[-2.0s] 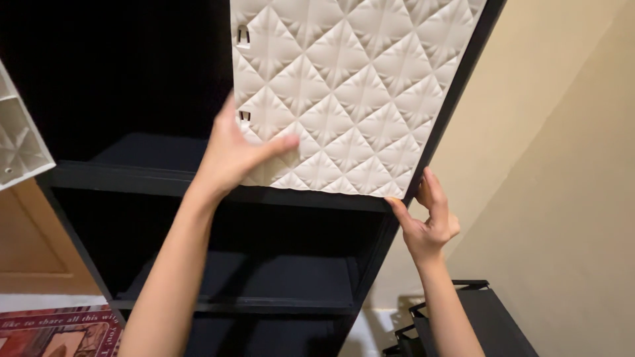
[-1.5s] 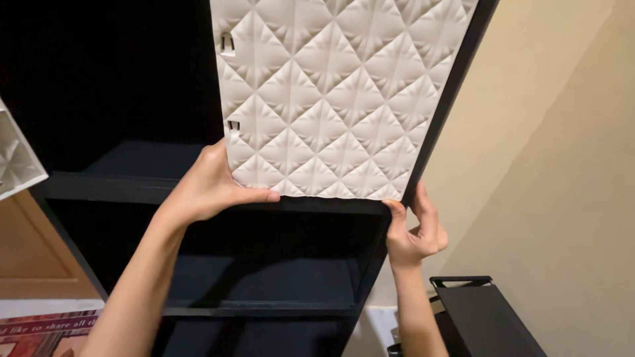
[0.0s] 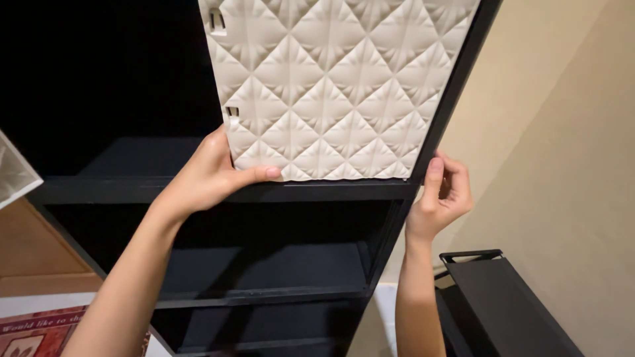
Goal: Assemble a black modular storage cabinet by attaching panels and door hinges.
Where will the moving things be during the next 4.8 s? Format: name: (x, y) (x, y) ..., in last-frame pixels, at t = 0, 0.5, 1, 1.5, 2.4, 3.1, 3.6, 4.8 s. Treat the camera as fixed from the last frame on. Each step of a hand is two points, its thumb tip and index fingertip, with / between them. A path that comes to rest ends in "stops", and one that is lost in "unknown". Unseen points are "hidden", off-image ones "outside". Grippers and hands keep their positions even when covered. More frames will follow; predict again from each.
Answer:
white quilted cabinet door: (332, 69) (333, 66) (330, 57) (333, 56) (335, 48) (334, 46) (336, 46) (331, 50)
left hand: (277, 173)/(271, 118) (272, 175)/(275, 128) (270, 172)/(273, 132) (264, 179)/(267, 151) (273, 134)/(277, 113) (274, 131)/(277, 111) (275, 130)/(280, 113) (276, 133)/(275, 127)
right hand: (440, 159)/(437, 156) (450, 131)/(464, 116) outside outside outside outside outside outside

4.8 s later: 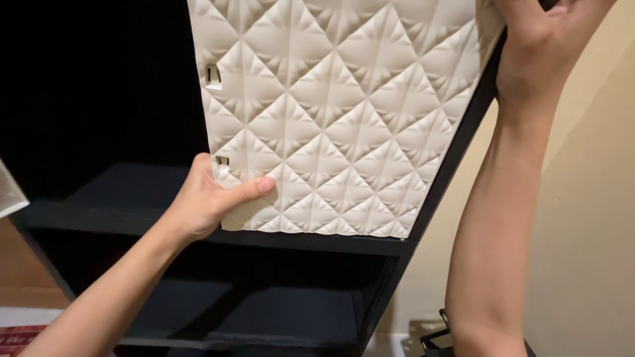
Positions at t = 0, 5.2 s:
white quilted cabinet door: (332, 104) (310, 118)
white quilted cabinet door: (9, 193) (167, 93)
left hand: (269, 185)/(270, 175) (232, 214)/(206, 172)

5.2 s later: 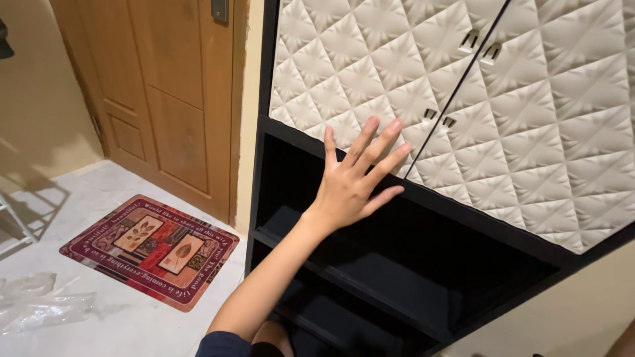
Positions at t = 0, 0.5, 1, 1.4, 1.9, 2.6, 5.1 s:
white quilted cabinet door: (541, 124) (541, 124) (529, 111) (493, 88) (503, 100) (503, 102) hidden
white quilted cabinet door: (372, 69) (357, 60) (361, 54) (357, 45) (354, 53) (357, 51) (359, 57)
left hand: (401, 186)/(407, 144) (472, 79)/(469, 5) (512, 15)/outside (485, 38)/outside outside (448, 74)/(445, 44) (405, 109)/(415, 65)

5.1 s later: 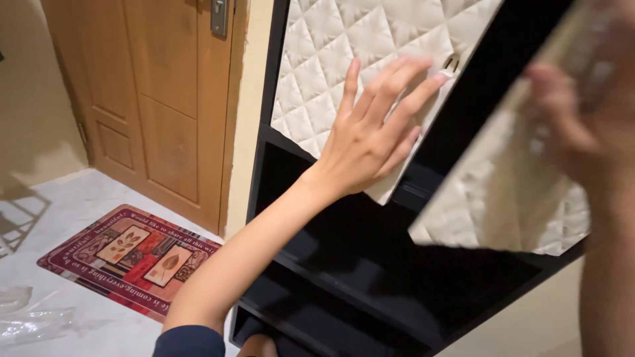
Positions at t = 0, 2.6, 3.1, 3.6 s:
white quilted cabinet door: (367, 69) (363, 75) (357, 83) (360, 79)
left hand: (418, 126)/(432, 80) (428, 188)/(442, 140) (418, 190)/(436, 146) (399, 174)/(422, 140)

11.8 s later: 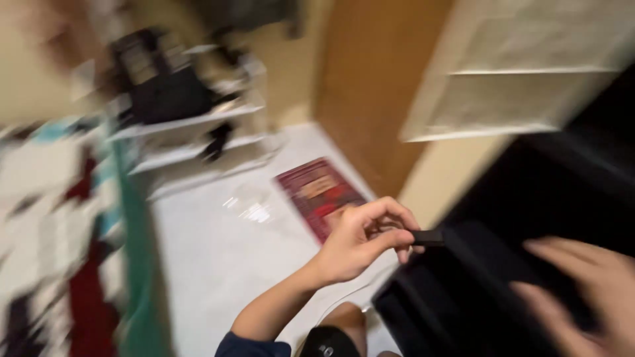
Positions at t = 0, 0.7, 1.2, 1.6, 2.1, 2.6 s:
small black plastic clip: (427, 238) outside outside outside outside outside
left hand: (405, 234)/(410, 227) outside outside unknown

